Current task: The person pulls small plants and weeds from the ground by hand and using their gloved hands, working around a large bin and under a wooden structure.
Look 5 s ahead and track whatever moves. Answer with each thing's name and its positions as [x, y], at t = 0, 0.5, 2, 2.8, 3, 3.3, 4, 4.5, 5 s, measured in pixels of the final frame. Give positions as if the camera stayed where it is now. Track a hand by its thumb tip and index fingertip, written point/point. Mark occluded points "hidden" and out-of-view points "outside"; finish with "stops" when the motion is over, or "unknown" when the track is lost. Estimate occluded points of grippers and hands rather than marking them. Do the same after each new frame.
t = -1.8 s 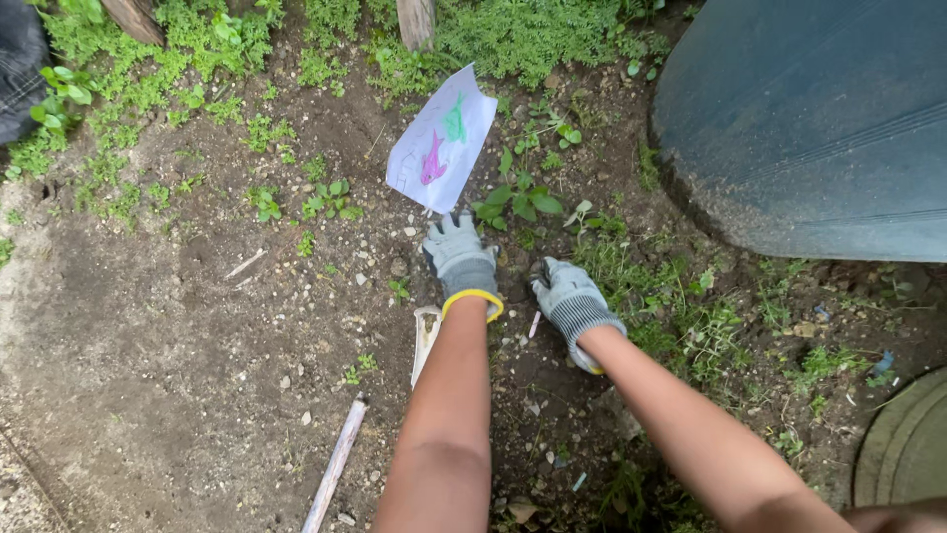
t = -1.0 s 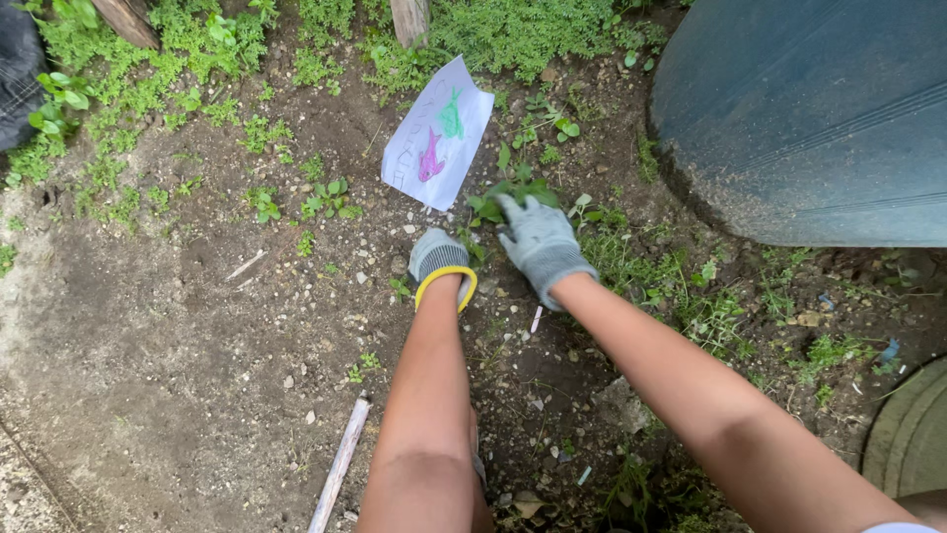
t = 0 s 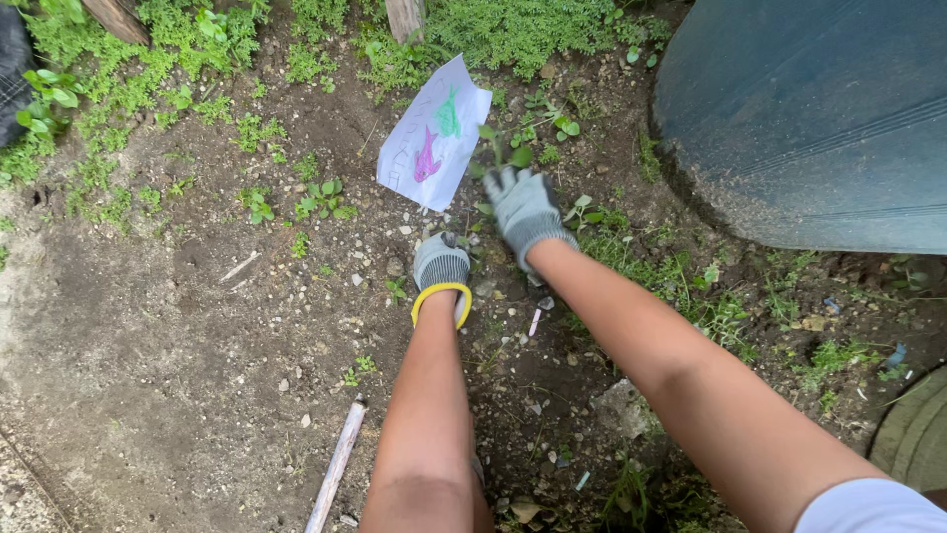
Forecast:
broad-leaved dark green weed: [505, 157] [558, 185] [584, 179] [572, 158] [572, 164] [622, 146] [563, 160] [563, 160] hidden
left hand: [456, 249]/[451, 245] [444, 241]/[414, 232] [469, 249]/[449, 250] [470, 254]/[448, 258] [475, 262]/[457, 266] [463, 262]/[446, 261] [487, 248]/[464, 247] [524, 218]/[500, 202] [544, 145]/[519, 130]
right hand: [515, 208]/[492, 171] [549, 242]/[554, 243] [576, 214]/[578, 209] [532, 199]/[544, 182] [510, 208]/[508, 196] [575, 185]/[593, 176] [534, 219]/[548, 215] [526, 218]/[531, 201] [571, 131]/[575, 118]

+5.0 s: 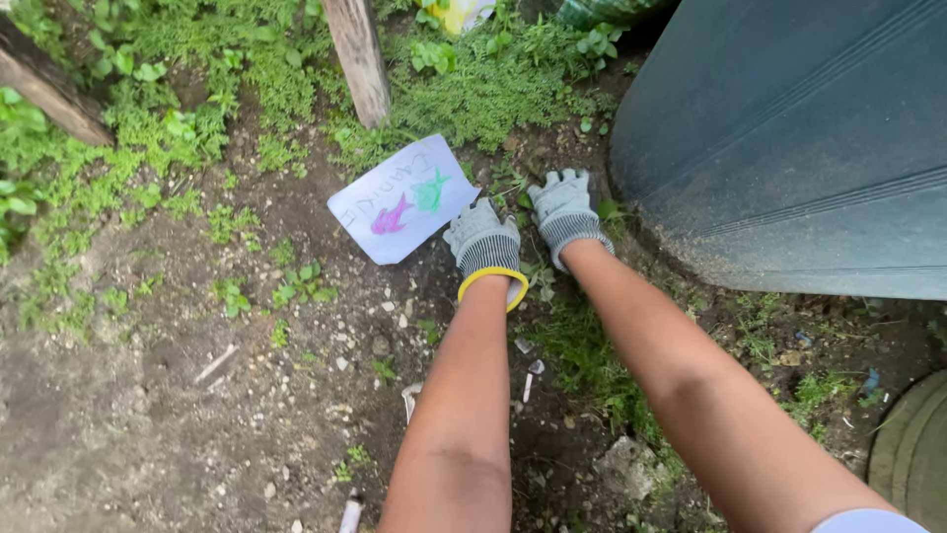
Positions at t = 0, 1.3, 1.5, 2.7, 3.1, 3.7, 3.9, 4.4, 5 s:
clump of fine-leaved weeds: [550, 74] [561, 74] [582, 94] [559, 79] [558, 116] hidden hidden hidden hidden
tuft of feathery weeds: hidden [517, 86] [517, 86] [517, 86] [517, 86] [519, 158] [548, 176] [544, 179] hidden
left hand: [512, 221]/[487, 209] [506, 142]/[503, 146] [502, 131]/[504, 130] [506, 139]/[506, 142] [502, 145]/[502, 146] [499, 145]/[498, 150] [501, 143]/[499, 147] [509, 146]/[506, 152] [502, 140]/[500, 145]
right hand: [535, 202]/[537, 189] [531, 117]/[534, 103] [563, 132]/[573, 119] [555, 97]/[596, 84] [567, 139]/[569, 131] [538, 178]/[539, 166] [569, 180]/[581, 164] [575, 153]/[588, 137] [559, 165]/[556, 155]

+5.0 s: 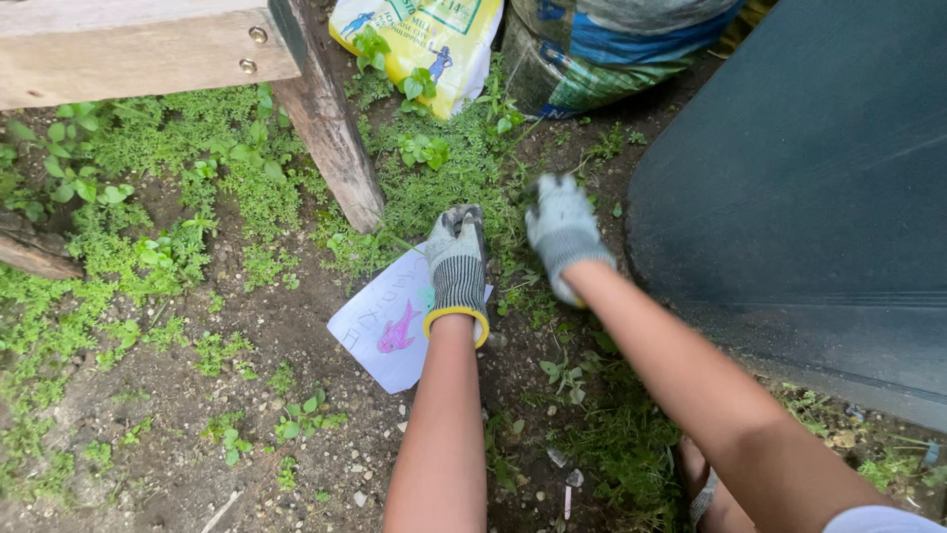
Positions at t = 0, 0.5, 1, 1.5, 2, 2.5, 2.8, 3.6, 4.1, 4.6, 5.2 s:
clump of fine-leaved weeds: hidden [487, 182] [477, 149] [611, 142] stops
bright green leafy sprig: [423, 150] [423, 150] [423, 150] [423, 150] [423, 150] [423, 150] [423, 150] [584, 222] [593, 211] [599, 202] [599, 210]
handful of small weeds: hidden hidden hidden hidden hidden hidden [505, 131] [527, 122] [529, 128] [554, 117] hidden
left hand: [472, 211]/[469, 214] [470, 215]/[466, 217] [457, 217]/[450, 222] [449, 215]/[439, 220] [431, 220]/[426, 223] [420, 221]/[417, 218] [430, 218]/[427, 217] [537, 175]/[532, 129] [519, 152]/[519, 142] [529, 126]/[526, 123] [457, 171]/[452, 171]
right hand: [537, 225]/[532, 212] [501, 234]/[505, 202] [505, 193]/[498, 186] [482, 232]/[490, 177] [566, 185]/[579, 158] [472, 199]/[464, 193] [537, 160]/[533, 149] [570, 256]/[575, 236] [565, 260]/[576, 224] [574, 261]/[578, 227] [585, 263]/[586, 228]

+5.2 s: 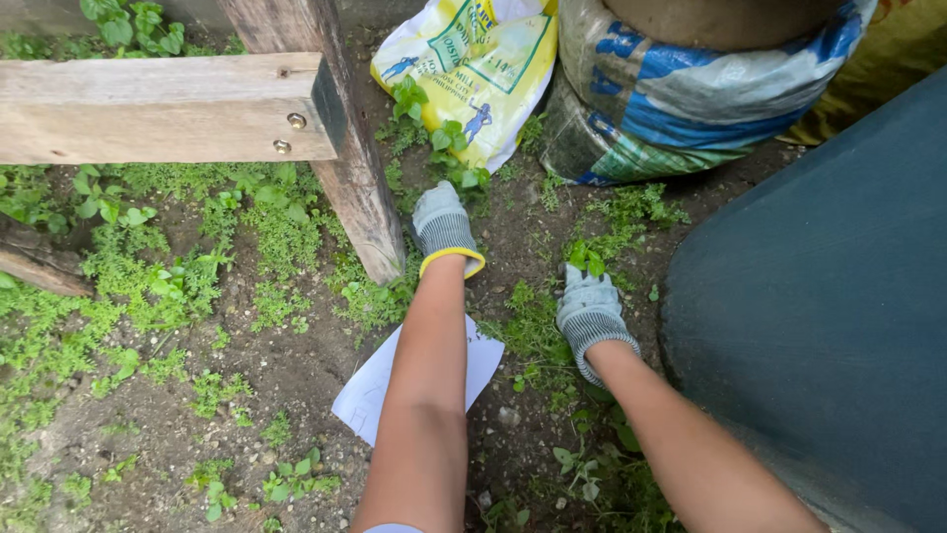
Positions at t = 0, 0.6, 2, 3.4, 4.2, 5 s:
bright green leafy sprig: [586, 258] [586, 257] [574, 263] [573, 284] [390, 258] [398, 263]
bunch of feathery weeds: [373, 299] [373, 299] [373, 299] [430, 299] [514, 302] [514, 302]
left hand: [447, 195]/[442, 195] [445, 223]/[435, 218] [507, 281]/[510, 272] [397, 302]/[354, 291] [338, 323]/[299, 306] [330, 315]/[313, 303]
right hand: [568, 300]/[571, 265] [567, 297]/[574, 258] [561, 305]/[576, 264] [559, 304]/[571, 264] [426, 271]/[420, 261] [418, 279]/[426, 256]

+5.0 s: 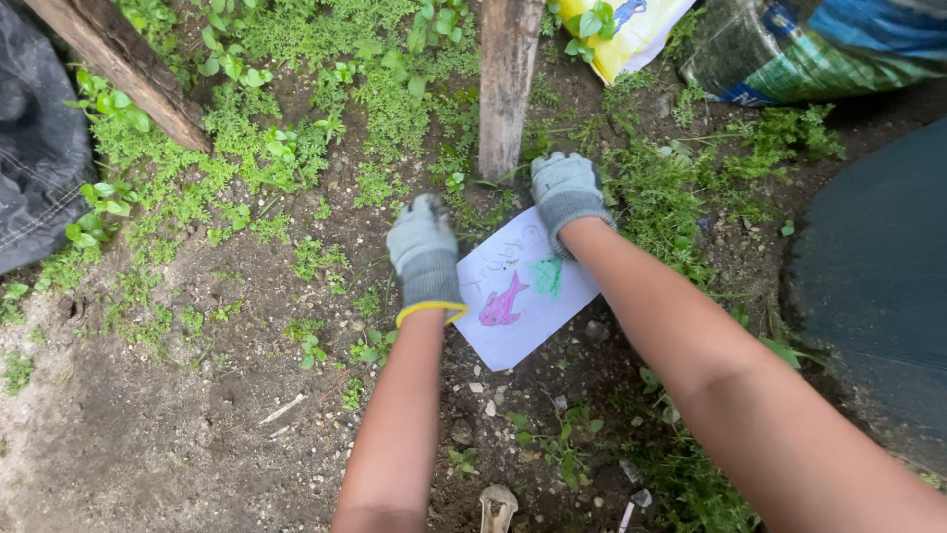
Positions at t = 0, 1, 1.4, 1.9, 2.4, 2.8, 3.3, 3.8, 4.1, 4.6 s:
bright green leafy sprig: [547, 157] [525, 166] [589, 140] [499, 203] [339, 288] [305, 256] [281, 233] [450, 321] [443, 340] [453, 364]
left hand: [448, 219]/[432, 206] [441, 193]/[442, 190] [312, 312]/[292, 304] [313, 326]/[316, 323] [272, 345]/[260, 334] [262, 339]/[250, 328] [249, 343]/[233, 334] [251, 359]/[224, 329] [245, 379]/[249, 364] [265, 402]/[264, 383]
right hand: [533, 195]/[543, 173] [499, 205]/[523, 195] [539, 179]/[564, 188] [476, 263]/[490, 234] [353, 334]/[337, 298] [315, 305]/[315, 281] [318, 284]/[306, 234] [472, 325]/[463, 302] [446, 339]/[460, 307] [271, 353]/[274, 321]

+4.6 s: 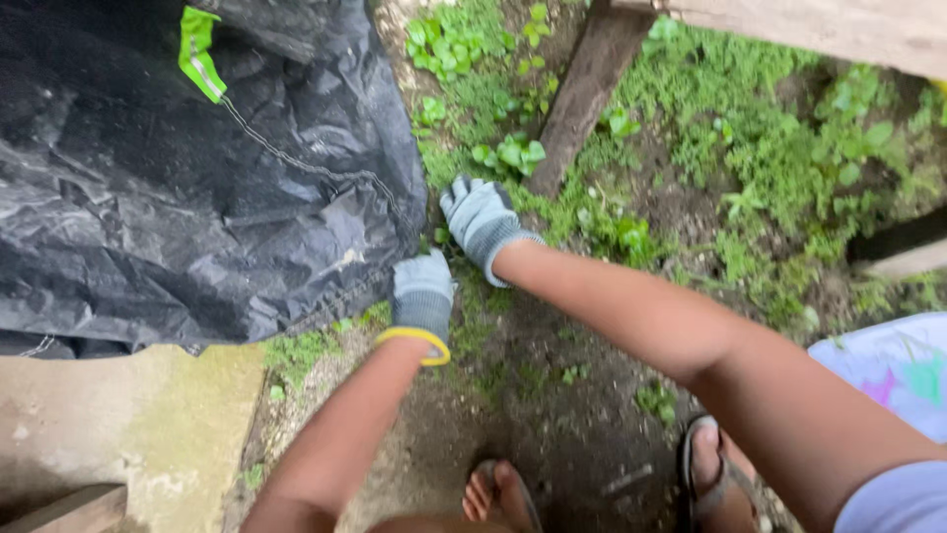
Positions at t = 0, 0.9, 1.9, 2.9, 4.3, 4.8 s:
black tarp with green tab: [200, 185] [200, 185] [200, 185] [200, 185] [200, 185] [247, 223]
left hand: [443, 270]/[438, 254] [471, 184]/[470, 182] [459, 235]/[456, 224] [475, 226]/[473, 218] [479, 158]/[470, 139] [413, 130]/[413, 126]
right hand: [454, 224]/[454, 196] [549, 200]/[562, 149] [595, 211]/[610, 198] [562, 206]/[572, 200] [514, 151]/[513, 112] [524, 148]/[527, 142]

